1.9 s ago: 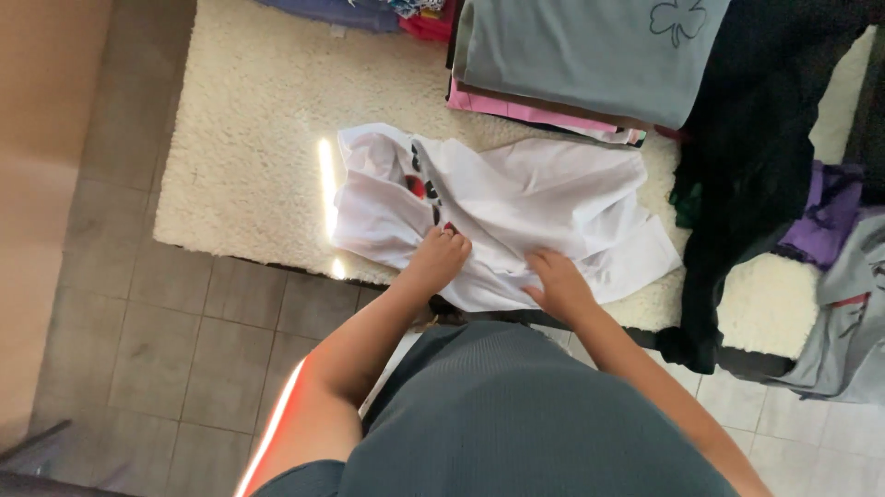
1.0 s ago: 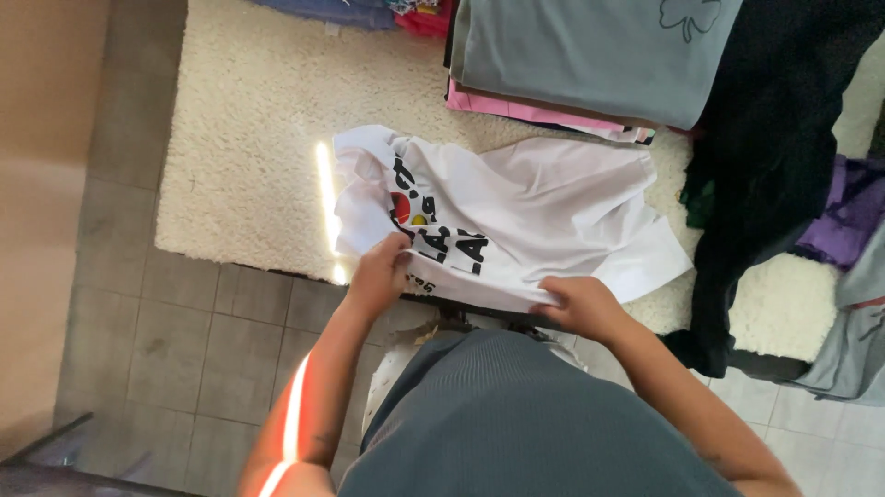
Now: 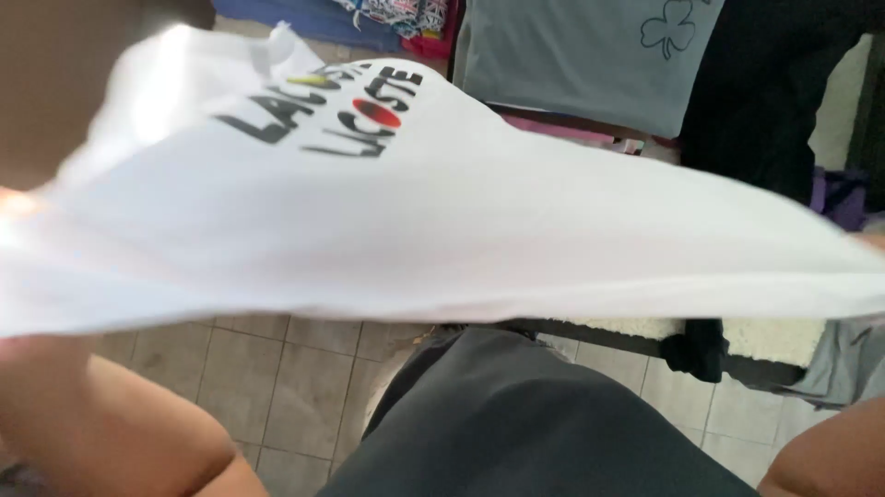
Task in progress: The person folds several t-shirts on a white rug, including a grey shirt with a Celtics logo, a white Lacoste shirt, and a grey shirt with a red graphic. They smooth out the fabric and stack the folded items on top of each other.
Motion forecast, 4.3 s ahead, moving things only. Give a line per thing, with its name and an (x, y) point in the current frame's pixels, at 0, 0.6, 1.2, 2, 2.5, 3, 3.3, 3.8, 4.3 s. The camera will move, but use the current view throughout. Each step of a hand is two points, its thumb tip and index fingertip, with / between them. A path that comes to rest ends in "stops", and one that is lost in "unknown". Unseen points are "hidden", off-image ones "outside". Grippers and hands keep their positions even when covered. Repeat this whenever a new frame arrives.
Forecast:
white Lacoste t-shirt: (429, 207) (468, 228) (468, 214) (479, 207) (493, 178) (515, 135) (479, 201) (465, 230) (478, 223)
left hand: (126, 266)/(63, 249) (265, 324)/(268, 318) (270, 267)/(272, 268) (248, 227)/(265, 215) unknown
right hand: (829, 277)/(815, 273) (661, 327)/(656, 321) (645, 306)/(647, 305) (740, 270)/(744, 270) unknown

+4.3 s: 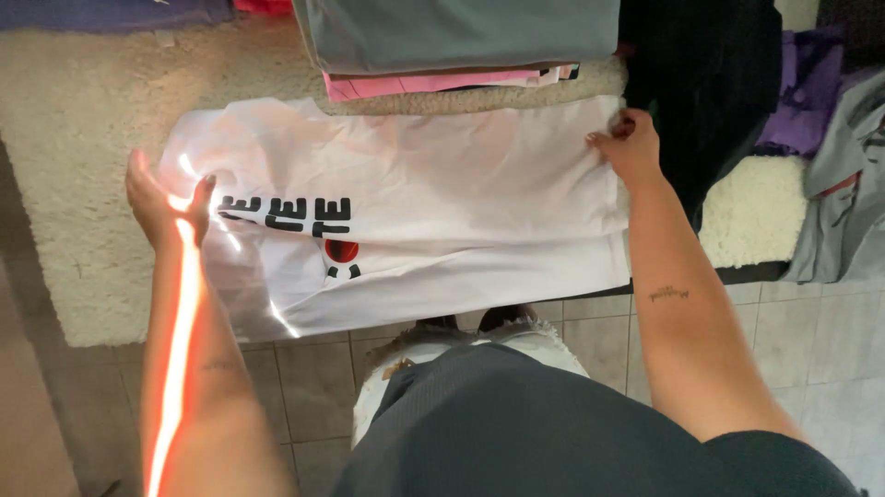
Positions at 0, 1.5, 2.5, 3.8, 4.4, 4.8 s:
white Lacoste t-shirt: (408, 214) (395, 196) (387, 205) (343, 210) (355, 188) (319, 228)
left hand: (209, 179)/(137, 153) (393, 257)/(372, 265) (233, 313)/(194, 315) (179, 274)/(173, 276) (196, 323)/(193, 333) (174, 325)/(184, 327)
right hand: (590, 135)/(622, 115) (559, 247)/(574, 214) (473, 247)/(473, 222) (280, 272)/(268, 269) (234, 215)/(234, 216) (174, 124)/(163, 117)

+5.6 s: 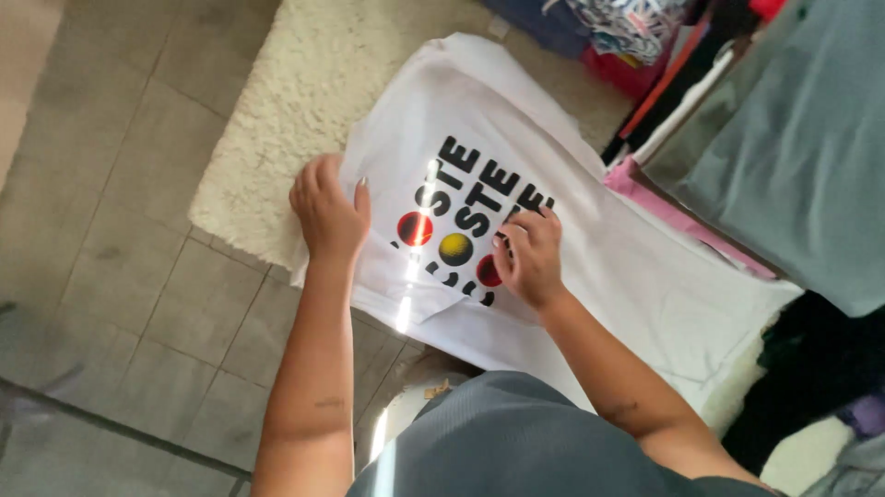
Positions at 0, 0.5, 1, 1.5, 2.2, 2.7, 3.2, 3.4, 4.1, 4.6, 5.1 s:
white Lacoste t-shirt: (553, 255) (566, 281) (598, 294) (563, 304) (555, 304) (541, 298) (543, 303) (543, 303) (545, 301) (521, 280) (529, 284)
left hand: (360, 187)/(334, 159) (535, 87)/(505, 35) (514, 76)/(515, 65) (391, 239)/(408, 227) (391, 126)/(386, 127) (579, 279)/(602, 251) (573, 277)/(574, 231) (563, 283)/(572, 240) (418, 230)/(418, 201) (378, 243)/(373, 248) (371, 250)/(367, 252)
right hand: (501, 234)/(504, 226) (754, 288)/(788, 296) (788, 313)/(794, 308) (732, 376)/(730, 361) (761, 336)/(758, 345) (570, 278)/(583, 249) (727, 335)/(752, 316) (738, 338)/(766, 324) (522, 243)/(511, 214) (364, 147)/(346, 112) (438, 282)/(456, 273)

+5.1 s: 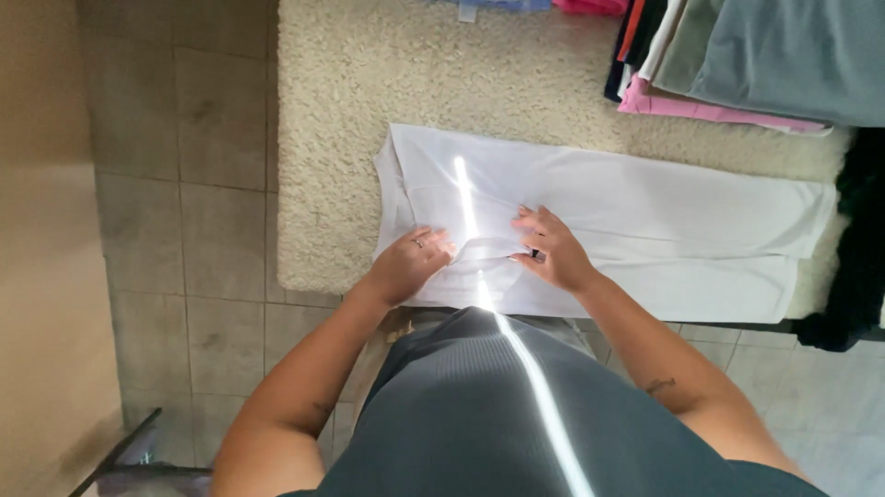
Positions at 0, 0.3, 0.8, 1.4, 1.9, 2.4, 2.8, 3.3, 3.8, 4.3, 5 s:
white Lacoste t-shirt: (595, 232) (596, 235) (597, 237) (599, 230) (609, 234) (659, 236) (700, 248) (698, 242) (817, 269) outside outside
left hand: (445, 258)/(442, 261) (441, 201)/(435, 194) (448, 188)/(442, 150) (406, 280)/(390, 275) (411, 149)/(386, 140) (571, 122)/(579, 117) (866, 192)/(866, 187) (805, 216)/(800, 180) (866, 215)/(860, 190) outside outside
right hand: (510, 262)/(523, 248) (527, 196)/(532, 192) (469, 207)/(470, 174) (407, 318)/(417, 267) (422, 284)/(416, 272) (596, 298)/(597, 281) (768, 320)/(761, 321) (763, 308)/(777, 308) outside outside outside

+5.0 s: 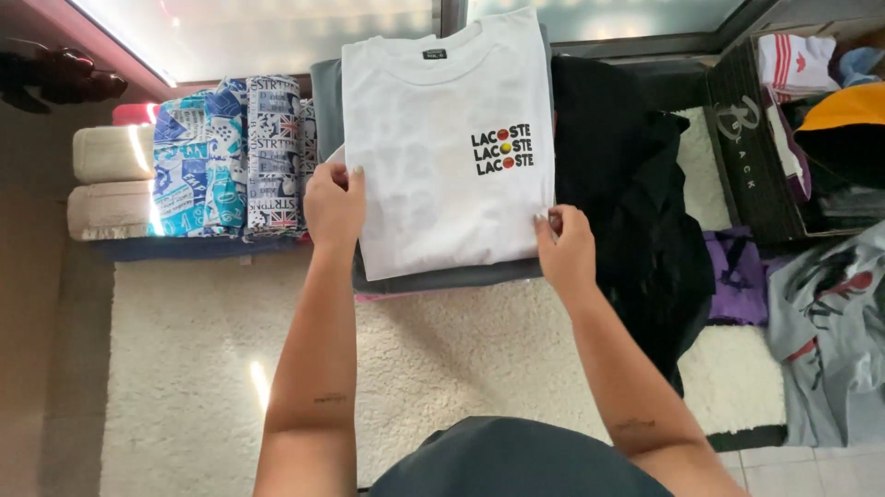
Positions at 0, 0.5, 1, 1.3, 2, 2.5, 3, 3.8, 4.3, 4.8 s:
white Lacoste t-shirt: (449, 152) (446, 147) (441, 150) (444, 146) (464, 217) stops
grey t-shirt with red graphic: (834, 331) (834, 331) (834, 331) (834, 331) (863, 321) outside (774, 398) outside outside outside
left hand: (355, 169)/(344, 169) (345, 161)/(346, 173) (373, 230)/(365, 247) (379, 247)/(358, 241) (448, 364)/(439, 340) (485, 381)/(490, 352) (627, 394)/(655, 394) (193, 449)/(198, 470) outside outside
right hand: (538, 219)/(548, 214) (555, 219)/(557, 224) (560, 225)/(570, 218) (570, 256)/(580, 242) (777, 354)/(798, 353) (884, 370)/(875, 349) (621, 437)/(642, 417) (655, 478)/(649, 470) (558, 459)/(539, 426) (503, 467)/(485, 431)

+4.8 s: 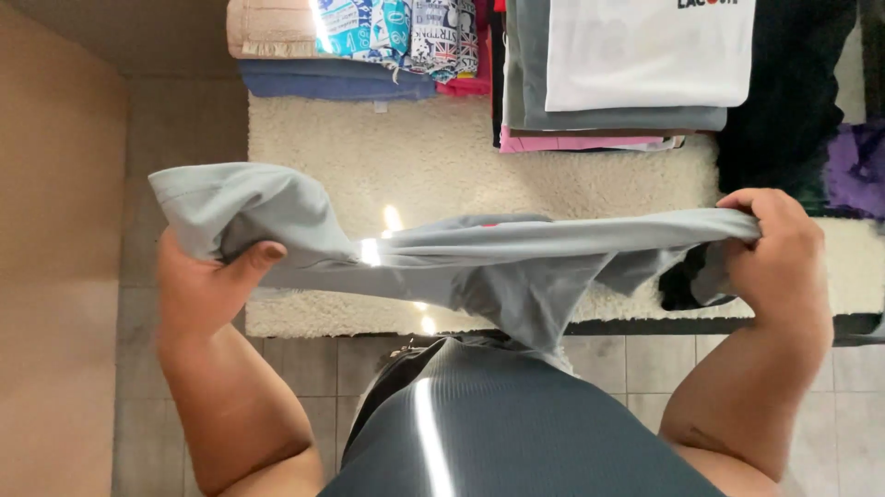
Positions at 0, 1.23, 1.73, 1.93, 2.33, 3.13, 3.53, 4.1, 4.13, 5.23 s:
grey t-shirt with red graphic: (456, 255) (475, 256) (452, 231) (445, 223) (471, 204) (468, 206) (477, 221) (477, 223) (478, 223) (481, 185)
left hand: (272, 237)/(252, 196) (227, 200)/(212, 191) unknown
right hand: (741, 239)/(722, 210) (761, 260)/(741, 240) unknown

